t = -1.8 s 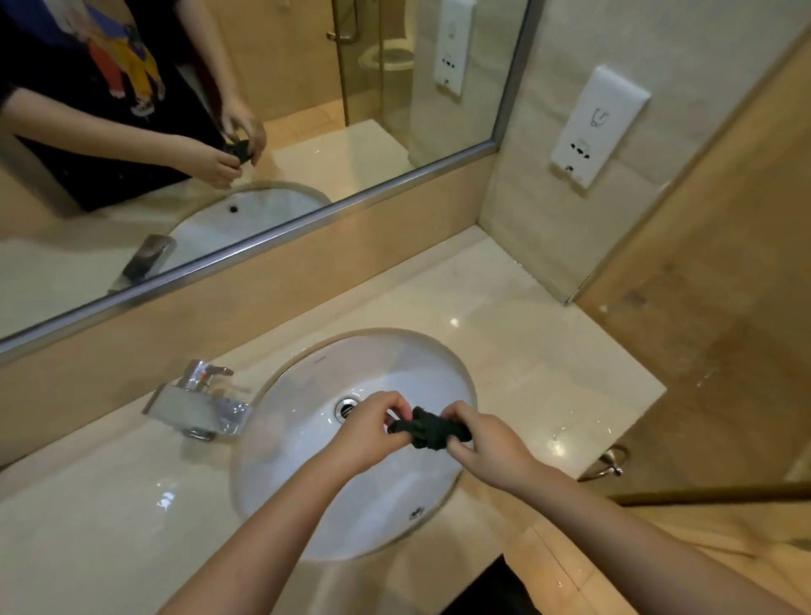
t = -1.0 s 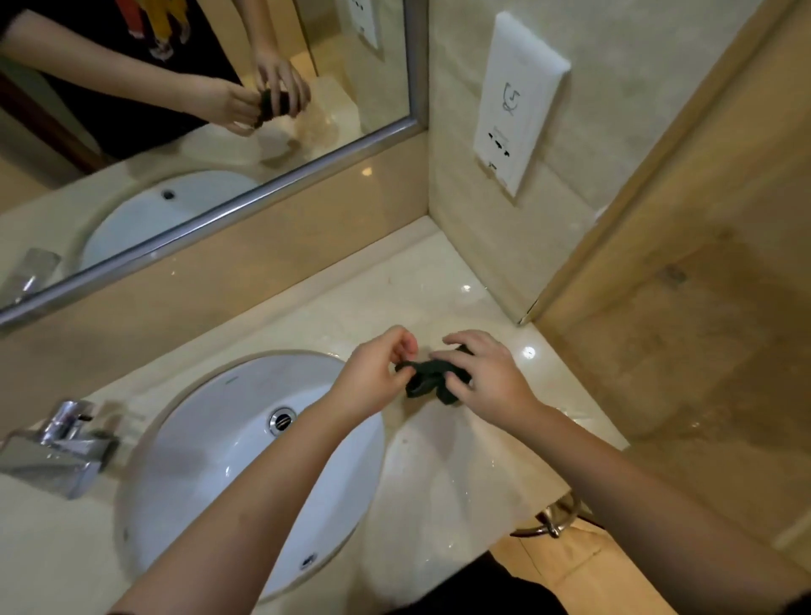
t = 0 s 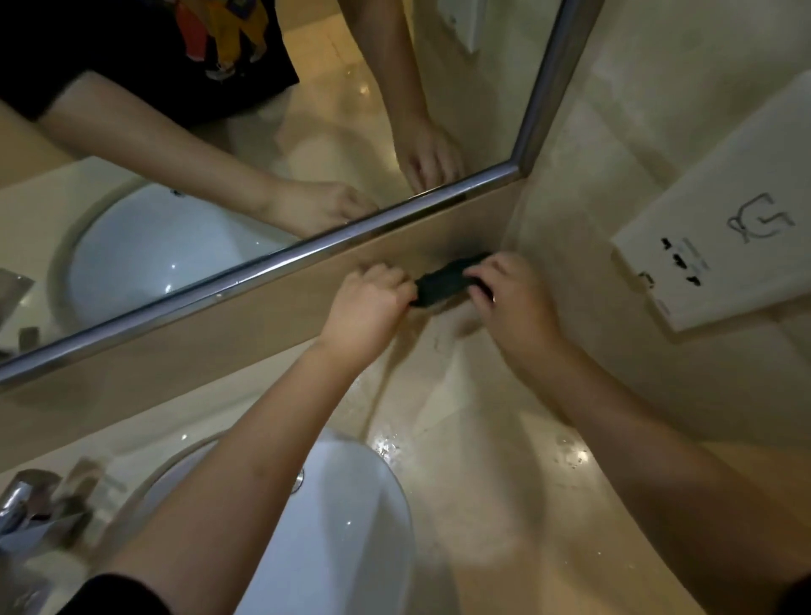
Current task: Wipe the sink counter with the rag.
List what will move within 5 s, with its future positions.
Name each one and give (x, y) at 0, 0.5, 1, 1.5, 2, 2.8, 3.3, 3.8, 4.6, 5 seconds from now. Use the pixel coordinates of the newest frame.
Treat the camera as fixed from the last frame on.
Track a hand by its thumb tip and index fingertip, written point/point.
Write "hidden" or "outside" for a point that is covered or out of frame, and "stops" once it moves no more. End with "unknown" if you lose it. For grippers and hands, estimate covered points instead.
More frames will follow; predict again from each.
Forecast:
dark green rag: (446, 281) (441, 313) (387, 316) (327, 381) (411, 430) (477, 532) outside outside (563, 494) (622, 526)
left hand: (399, 303)/(407, 297) (449, 360)/(429, 330) (375, 353)/(369, 322) (305, 416)/(301, 384) (390, 460)/(392, 421) (447, 574)/(457, 524) outside outside (544, 527)/(539, 482) (601, 538)/(602, 511)
right hand: (475, 286)/(472, 272) (456, 327)/(460, 294) (383, 332)/(402, 297) (330, 407)/(320, 371) (416, 462)/(408, 419) (478, 566)/(474, 515) outside outside (578, 518)/(579, 468) (642, 569)/(645, 512)

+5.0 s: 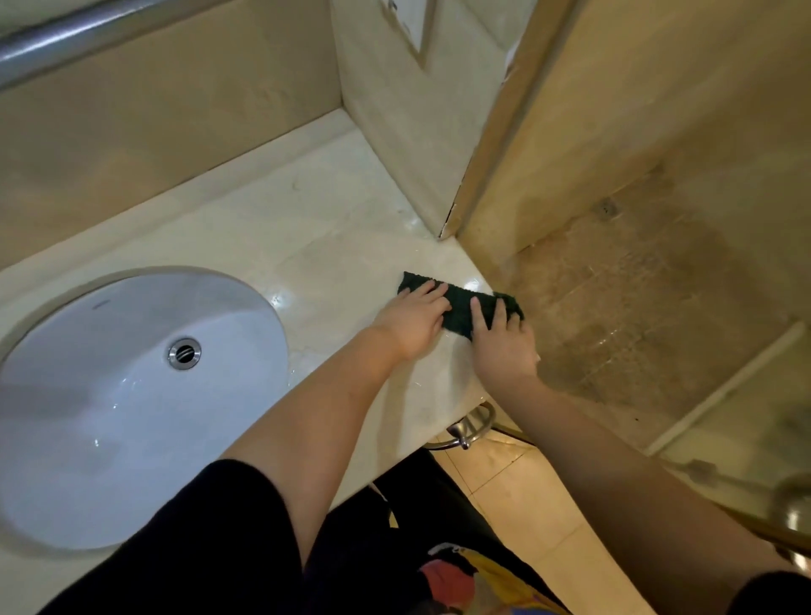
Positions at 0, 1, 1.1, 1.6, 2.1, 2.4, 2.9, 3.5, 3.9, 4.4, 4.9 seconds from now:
dark green rag: (460, 306) (417, 385) (393, 398) (275, 455) (179, 518) (243, 499) (216, 544) (196, 513) (350, 446) (371, 330) (350, 245)
left hand: (441, 313)/(447, 301) (395, 406)/(420, 386) (367, 420)/(395, 398) (240, 481)/(272, 449) (151, 557)/(177, 532) (230, 566)/(240, 514) (195, 605)/(198, 555) (168, 577)/(184, 510) (333, 504)/(335, 455) (355, 373)/(360, 337) (344, 283)/(343, 252)
right hand: (477, 336)/(477, 292) (432, 432)/(450, 387) (410, 445)/(427, 400) (285, 487)/(304, 442) (203, 541)/(194, 507) (294, 522)/(278, 487) (226, 596)/(230, 543) (201, 545)/(205, 493) (357, 472)/(359, 425) (384, 352)/(377, 311) (364, 265)/(355, 227)

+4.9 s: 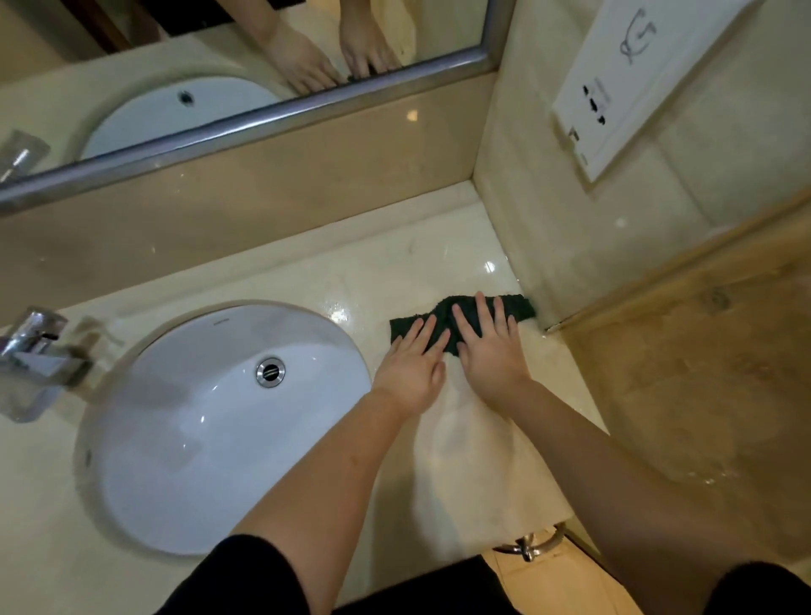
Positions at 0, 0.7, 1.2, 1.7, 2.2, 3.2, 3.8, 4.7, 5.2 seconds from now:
dark green rag: (452, 318) (437, 212) (432, 202) (333, 231) (230, 266) (230, 267) (280, 273) (385, 354) (411, 462)
left hand: (439, 357)/(444, 324) (429, 245)/(434, 218) (423, 233)/(417, 201) (319, 250)/(316, 227) (211, 289)/(211, 263) (213, 295)/(214, 264) (261, 300)/(268, 269) (364, 385)/(378, 356) (388, 507)/(399, 466)
right hand: (461, 340)/(460, 301) (449, 230)/(446, 196) (443, 214)/(453, 186) (339, 250)/(338, 217) (245, 290)/(235, 257) (255, 288)/(238, 260) (305, 294)/(290, 266) (400, 377)/(391, 347) (420, 489)/(419, 448)

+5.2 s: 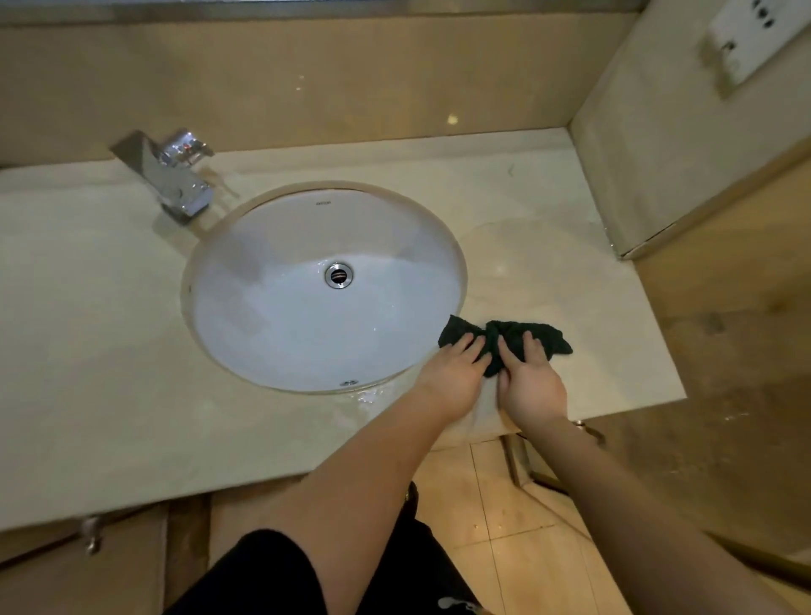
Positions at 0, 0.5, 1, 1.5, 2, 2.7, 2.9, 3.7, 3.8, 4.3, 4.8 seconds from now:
dark green rag: (499, 340) (447, 383) (265, 406) (252, 420) (455, 393) (363, 431) (265, 439) (177, 421) (183, 404) (183, 320) (110, 293)
left hand: (477, 372)/(488, 343) (413, 421)/(432, 383) (228, 450)/(248, 405) (233, 470)/(244, 423) (440, 448)/(448, 402) (339, 476)/(350, 429) (239, 497)/(247, 445) (154, 463)/(163, 414) (160, 443)/(170, 397) (176, 355)/(194, 319) (99, 317)/(103, 285)
right hand: (503, 366)/(504, 333) (446, 411)/(458, 372) (260, 442)/(270, 395) (290, 471)/(279, 439) (489, 438)/(485, 413) (371, 447)/(373, 430) (278, 465)/(277, 442) (177, 480)/(195, 429) (177, 455)/(194, 408) (193, 390)/(212, 358) (110, 330)/(132, 313)

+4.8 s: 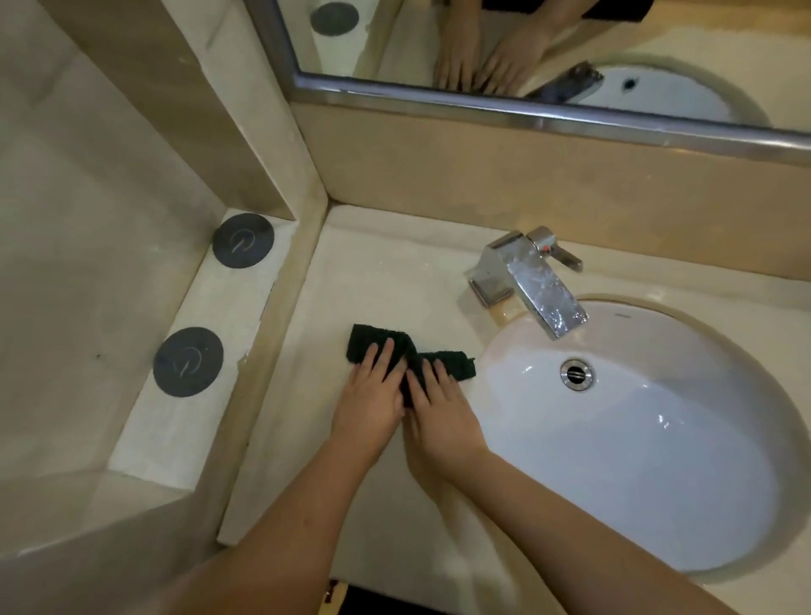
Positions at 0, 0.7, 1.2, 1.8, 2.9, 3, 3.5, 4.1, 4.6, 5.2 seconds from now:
dark green rag: (411, 359) (392, 240) (371, 223) (349, 263) (343, 435) (342, 444) (310, 435) (277, 485) (324, 514) (442, 506)
left hand: (398, 381)/(404, 346) (368, 253)/(372, 225) (349, 236)/(351, 200) (327, 297)/(332, 253) (323, 478)/(328, 425) (319, 492)/(322, 435) (271, 470)/(281, 415) (245, 524)/(250, 472) (319, 565)/(303, 508) (443, 562)/(429, 503)
right hand: (412, 405)/(417, 380) (403, 259)/(410, 230) (375, 245)/(380, 215) (350, 294)/(346, 264) (376, 448)/(343, 435) (373, 452)/(343, 433) (325, 458)/(318, 413) (295, 515)/(272, 480) (353, 523)/(328, 517) (478, 517)/(454, 518)

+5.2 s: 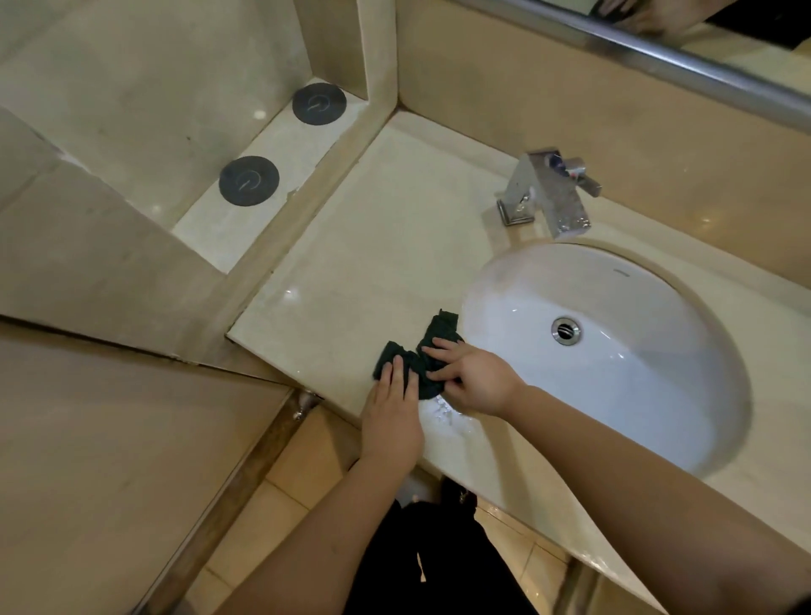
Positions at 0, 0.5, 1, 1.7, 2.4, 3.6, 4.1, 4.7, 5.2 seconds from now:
dark green rag: (419, 363) (461, 375) (384, 357) (415, 418) (502, 439) (692, 532) (800, 586) outside outside
left hand: (406, 405)/(409, 358) (449, 407)/(453, 364) (343, 381)/(361, 338) (375, 452)/(410, 409) (468, 460)/(499, 424) (668, 552)/(696, 513) (767, 583)/(803, 562) (788, 428)/outside (779, 336)/outside
right hand: (447, 378)/(426, 376) (493, 386)/(470, 378) (387, 390)/(385, 358) (404, 467)/(424, 438) (487, 483)/(497, 467) (675, 568)/(691, 542) (768, 614)/(806, 591) (806, 460)/outside (801, 364)/outside

